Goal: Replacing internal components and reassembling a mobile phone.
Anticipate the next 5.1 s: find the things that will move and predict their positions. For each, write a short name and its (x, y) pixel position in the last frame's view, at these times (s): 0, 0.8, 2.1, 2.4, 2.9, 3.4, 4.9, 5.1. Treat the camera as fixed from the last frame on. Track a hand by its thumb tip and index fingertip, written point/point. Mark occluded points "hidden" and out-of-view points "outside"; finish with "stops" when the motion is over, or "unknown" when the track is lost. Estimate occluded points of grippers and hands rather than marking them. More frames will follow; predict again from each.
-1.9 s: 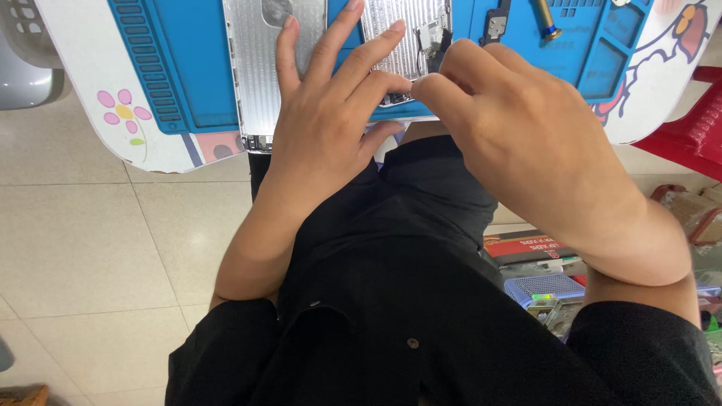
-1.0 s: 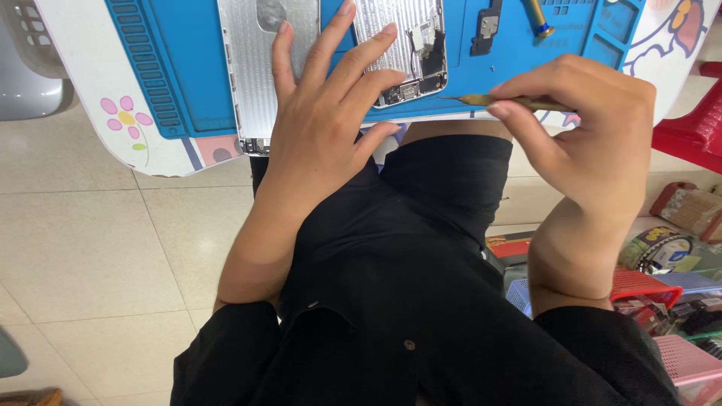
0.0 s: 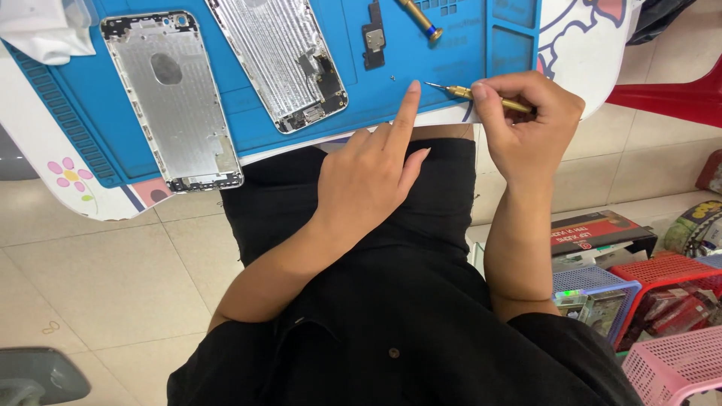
gold precision screwdriver: (487, 98) (497, 103) (380, 112) (374, 105) (367, 109) (337, 134) hidden (313, 128)
left hand: (427, 151)/(419, 85) (429, 152)/(422, 83) (317, 137)/(299, 110) (315, 135)/(298, 112) (314, 131)/(294, 119) (309, 128)/(290, 124) (313, 129)/(293, 121) (314, 129)/(294, 119)
right hand: (481, 83)/(485, 90) (495, 87)/(497, 90) (364, 111)/(369, 101) (358, 102)/(365, 94) (349, 106)/(355, 102) (318, 138)/(306, 124) (317, 142)/(298, 126) (329, 138)/(308, 121)

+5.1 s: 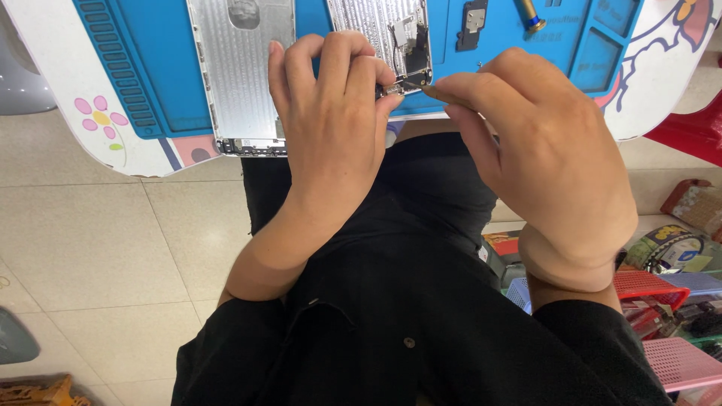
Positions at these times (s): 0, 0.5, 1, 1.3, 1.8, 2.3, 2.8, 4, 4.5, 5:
gold precision screwdriver: (438, 96) (479, 96) (487, 107) (483, 112) (483, 114) (458, 110) (451, 105) (522, 110) (546, 116) (546, 115)
left hand: (395, 100)/(381, 85) (391, 85)/(376, 84) (389, 86)/(380, 86) (382, 81)/(386, 86) (370, 69)/(369, 61) (389, 98)/(381, 80) (377, 80)/(366, 63) (379, 74)/(376, 62) (434, 99)/(432, 81) (440, 99)/(450, 86)
right hand: (449, 110)/(440, 86) (476, 102)/(472, 83) (474, 112)/(475, 95) (471, 116)/(472, 94) (479, 115)/(476, 103) (450, 107)/(451, 95) (448, 101)/(449, 93) (524, 108)/(520, 97) (544, 108)/(545, 100) (543, 106)/(546, 100)

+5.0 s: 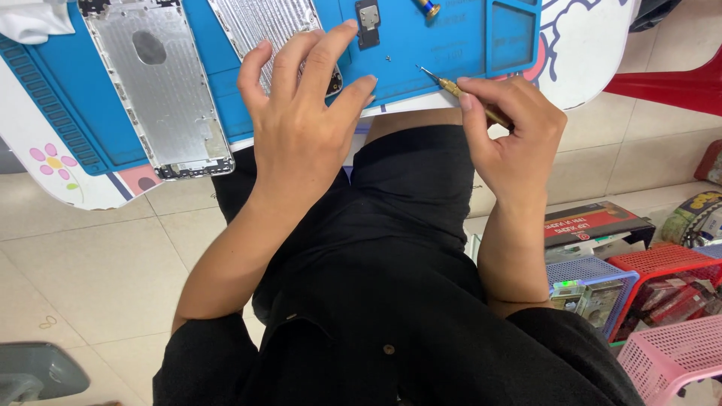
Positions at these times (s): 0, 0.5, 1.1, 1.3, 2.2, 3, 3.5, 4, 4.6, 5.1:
gold precision screwdriver: (472, 100) (468, 104) (469, 106) (470, 105) (482, 99) (377, 110) (378, 95) (386, 104) (483, 70) (461, 65)
small metal bracket: hidden hidden hidden hidden (370, 79) (356, 90) hidden hidden hidden (423, 71)
left hand: (356, 103)/(361, 89) (365, 107)/(367, 91) (423, 117)/(428, 71) (416, 114)/(418, 73) (406, 116)/(406, 63) (375, 179)/(372, 156) (379, 183)/(382, 163) (378, 179)/(383, 160) (384, 170)/(386, 148) (386, 173)/(390, 154)
right hand: (466, 92)/(467, 86) (456, 100)/(462, 87) (455, 102)/(460, 88) (457, 101)/(463, 87) (478, 96)/(479, 78) (364, 107)/(364, 82) (359, 92)/(372, 67) (370, 102)/(387, 94) (457, 70)/(465, 59) (445, 66)/(451, 60)

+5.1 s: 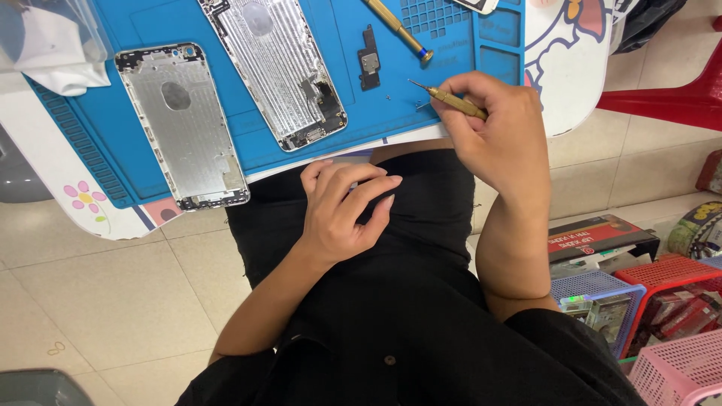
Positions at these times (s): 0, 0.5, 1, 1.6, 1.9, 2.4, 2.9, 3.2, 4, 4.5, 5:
gold precision screwdriver: (455, 101) (450, 99) (469, 101) (376, 149) (369, 141) (361, 141) (364, 141) (369, 145) (364, 143) (359, 145) (331, 142)
left hand: (390, 198)/(393, 181) (390, 196)/(392, 178) (365, 199)/(368, 191) (302, 155)/(279, 112) (301, 147)/(283, 110) (303, 147)/(286, 111) (303, 147)/(286, 112) (303, 149)/(287, 115) stops
right hand: (441, 102)/(446, 97) (434, 98)/(442, 94) (464, 114)/(488, 99) (371, 159)/(370, 137) (364, 152)/(365, 132) (350, 148)/(355, 133) (351, 147)/(358, 132) (356, 152)/(361, 134) (353, 149)/(357, 132) (348, 147)/(352, 136) (308, 144)/(313, 143)

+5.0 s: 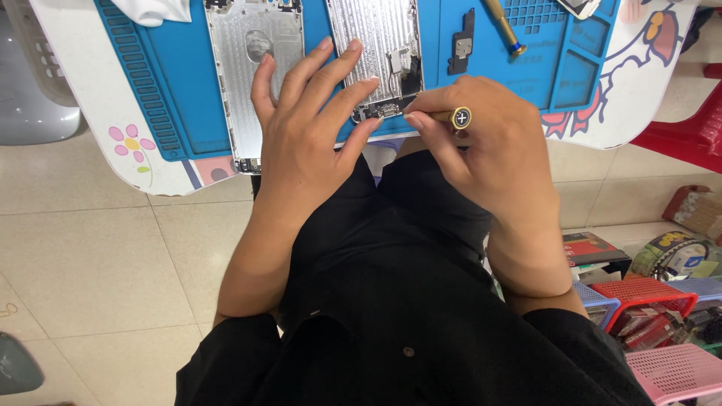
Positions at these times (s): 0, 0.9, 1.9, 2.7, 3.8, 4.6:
gold precision screwdriver: (440, 116) hidden hidden hidden (491, 127) (565, 136)
left hand: (381, 125)/(375, 87) (370, 115)/(372, 89) stops
right hand: (415, 114)/(420, 114) (398, 118)/(409, 110) (399, 141)/(385, 96) (400, 131)/(368, 87) (469, 125)/(497, 86) (553, 137)/(610, 97)

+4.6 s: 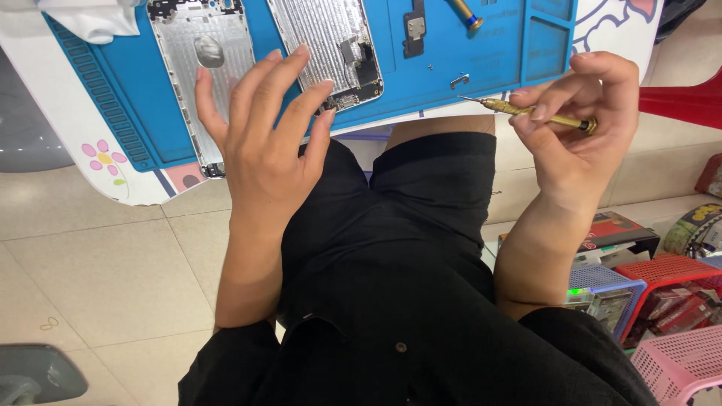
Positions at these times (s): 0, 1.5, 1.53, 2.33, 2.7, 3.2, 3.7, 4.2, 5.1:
gold precision screwdriver: (534, 115) (559, 100) (560, 101) (561, 96) (542, 103) (431, 119) (385, 116) (384, 120) hidden
left hand: (329, 113)/(329, 91) (491, 143)/(501, 69) (491, 143)/(499, 69) (484, 155)/(493, 85) (458, 176)/(466, 114) (381, 175)/(368, 120) (362, 175)/(328, 115) (364, 182)/(332, 120) (357, 177)/(336, 123)
right hand: (521, 118)/(575, 69) (543, 96)/(587, 70) (546, 96)/(591, 69) (554, 91)/(596, 67) (535, 101)/(574, 79) (423, 113)/(461, 61) (362, 106)/(369, 63) (363, 110)/(361, 77) (323, 139)/(338, 121)

